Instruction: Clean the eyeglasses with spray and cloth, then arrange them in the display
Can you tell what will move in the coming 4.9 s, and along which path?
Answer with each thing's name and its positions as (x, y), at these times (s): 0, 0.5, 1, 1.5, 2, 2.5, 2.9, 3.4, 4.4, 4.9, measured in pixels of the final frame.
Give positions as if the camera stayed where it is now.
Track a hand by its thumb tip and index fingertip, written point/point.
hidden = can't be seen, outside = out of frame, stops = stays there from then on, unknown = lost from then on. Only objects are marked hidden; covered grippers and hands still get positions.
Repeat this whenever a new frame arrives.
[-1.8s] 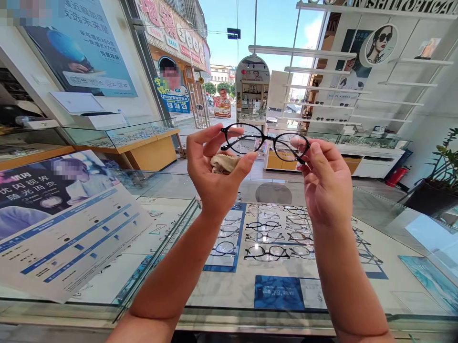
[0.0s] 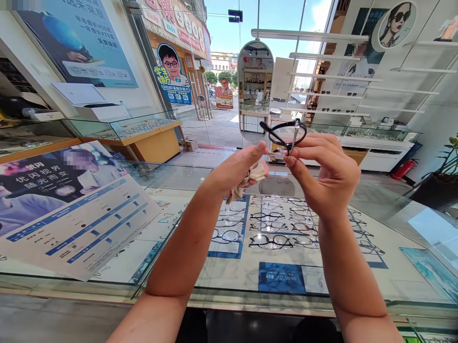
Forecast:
black round eyeglasses: hidden (208, 194) (210, 191) (212, 189) hidden hidden hidden (234, 211) stops
thin gray-framed eyeglasses: hidden hidden hidden hidden (229, 186) (267, 195) (273, 187) (267, 190) (268, 193) (271, 192)
beige cleaning cloth: (249, 178) (173, 150) (180, 162) (183, 169) (186, 174) (223, 191) (258, 186) (253, 197) (251, 195) (244, 199)
left hand: (269, 152)/(262, 158) (195, 124)/(181, 136) (200, 163)/(192, 171) (193, 178)/(191, 180) (194, 183)/(192, 186) (230, 194)/(223, 203) (268, 189)/(258, 199) (269, 193)/(263, 190) (272, 197)/(263, 193) (262, 191)/(256, 190)
right hand: (283, 163)/(282, 160) (235, 197)/(233, 200) (226, 206)/(234, 206) (230, 194)/(233, 197) (234, 191)/(233, 192) (267, 197)/(267, 195) (280, 192)/(271, 190) (274, 194)/(264, 191) (271, 193)/(271, 193) (276, 195)/(277, 197)

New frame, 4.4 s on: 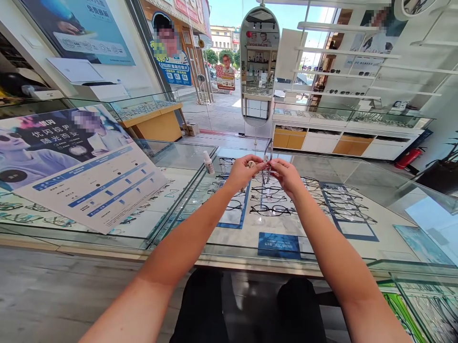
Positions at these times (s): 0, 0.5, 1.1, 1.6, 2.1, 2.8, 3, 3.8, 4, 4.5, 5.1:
thin gray-framed eyeglasses: (267, 163) (270, 162) (276, 160) (289, 148) (298, 145) (294, 149) (294, 148) (269, 162) (263, 164) (268, 162) (274, 159)
beige cleaning cloth: (250, 165) (243, 169) (236, 157) (252, 171) hidden hidden hidden (243, 174) hidden hidden hidden
small white spray bottle: (209, 164) (209, 164) (209, 164) (209, 164) (209, 164) (203, 160) (202, 149) (245, 161) (246, 160) (246, 159) (255, 166)
left hand: (270, 165)/(262, 164) (260, 160)/(256, 162) (245, 153)/(247, 151) (262, 171)/(265, 170) (192, 149)/(186, 138) (213, 164)/(206, 162) (215, 152)/(209, 151) (240, 143)/(251, 163) (254, 152)/(248, 161) (254, 153)/(249, 161) (262, 163)/(256, 165)
right hand: (270, 162)/(270, 164) (274, 164)/(275, 167) (281, 160)/(283, 164) (293, 150)/(292, 154) (301, 147)/(299, 150) (300, 148)/(298, 152) (298, 148)/(297, 152) (269, 162)/(273, 166) (263, 165)/(268, 169) (270, 161)/(273, 166) (276, 158)/(278, 162)

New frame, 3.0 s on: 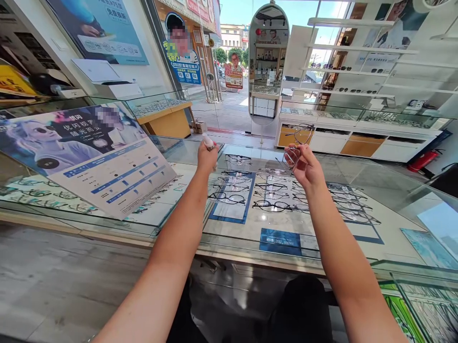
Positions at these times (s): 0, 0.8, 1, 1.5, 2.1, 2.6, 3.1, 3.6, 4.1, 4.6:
thin gray-framed eyeglasses: (297, 146) (272, 158) (266, 160) (271, 159) (277, 155) (277, 154) (278, 155) (277, 155) stops
beige cleaning cloth: hidden (247, 170) hidden hidden hidden hidden hidden (212, 135) (256, 151) (259, 156)
small white spray bottle: (209, 145) (249, 156) (250, 155) (250, 155) (258, 162) (213, 144) (215, 154) stops
left hand: (221, 148)/(216, 147) (245, 139)/(255, 159) (258, 149)/(252, 157) (258, 149)/(253, 157) (265, 159)/(260, 161) (219, 148)/(214, 150) (223, 157)/(217, 159) (215, 129)/(211, 127) (263, 150)/(257, 150) (268, 156)/(268, 155)
right hand: (301, 145)/(301, 150) (272, 158)/(276, 162) (266, 161)/(271, 165) (272, 157)/(276, 162) (278, 154)/(281, 159) (280, 152)/(282, 157) (281, 152)/(283, 157) (280, 152)/(282, 158) (277, 154)/(279, 159) (276, 154)/(279, 160)

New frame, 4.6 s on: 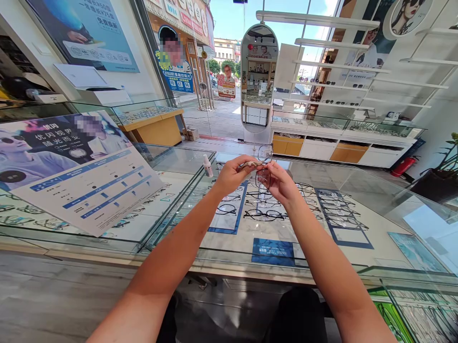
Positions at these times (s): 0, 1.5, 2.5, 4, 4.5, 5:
thin gray-framed eyeglasses: (264, 166) (261, 166) (279, 160) (277, 162) (268, 165) (267, 168)
beige cleaning cloth: (250, 166) (252, 179) (265, 172) (254, 174) (254, 183) (259, 185)
right hand: (266, 164)/(270, 169) (265, 166)/(266, 169) (282, 154)/(282, 158) (279, 156)/(280, 160) (266, 163)/(271, 169) (267, 163)/(270, 170)

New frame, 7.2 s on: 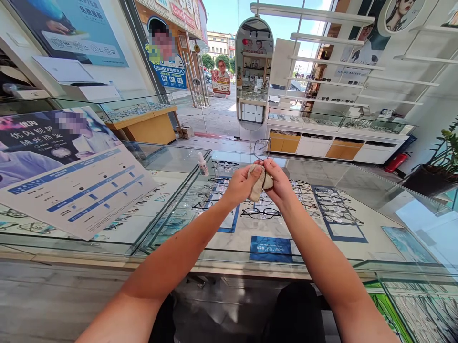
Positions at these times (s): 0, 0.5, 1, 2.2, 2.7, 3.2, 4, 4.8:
thin gray-framed eyeglasses: (264, 164) (264, 162) (255, 171) (252, 173) (252, 172) (250, 174) (257, 166) (254, 160)
beige cleaning cloth: (258, 182) (248, 169) (248, 169) (247, 171) (245, 172) (244, 172) (243, 164) (235, 165)
left hand: (264, 167)/(262, 177) (245, 149)/(249, 161) (251, 159)/(250, 163) (256, 165)/(250, 164) (247, 156)/(236, 152) (254, 164)/(239, 145) (233, 146)/(230, 146) (258, 170)/(246, 150)
right hand: (265, 160)/(264, 166) (267, 160)/(269, 165) (256, 168)/(256, 174) (253, 171)/(254, 177) (253, 170)/(254, 176) (251, 172)/(251, 177) (260, 164)/(260, 170) (262, 164)/(263, 172)

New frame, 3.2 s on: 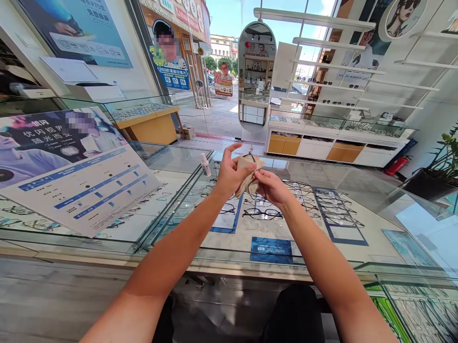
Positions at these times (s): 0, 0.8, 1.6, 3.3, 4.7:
thin gray-framed eyeglasses: (253, 174) (259, 167) (257, 162) (280, 99) (261, 96)
beige cleaning cloth: (247, 172) (246, 165) (238, 165) (222, 107) (214, 106)
left hand: (257, 165)/(242, 146) (236, 147)/(233, 147) (261, 171)/(249, 151) (270, 114)/(235, 79) (254, 108)/(230, 89)
right hand: (254, 172)/(254, 178) (263, 165)/(263, 171) (265, 165)/(266, 173) unknown

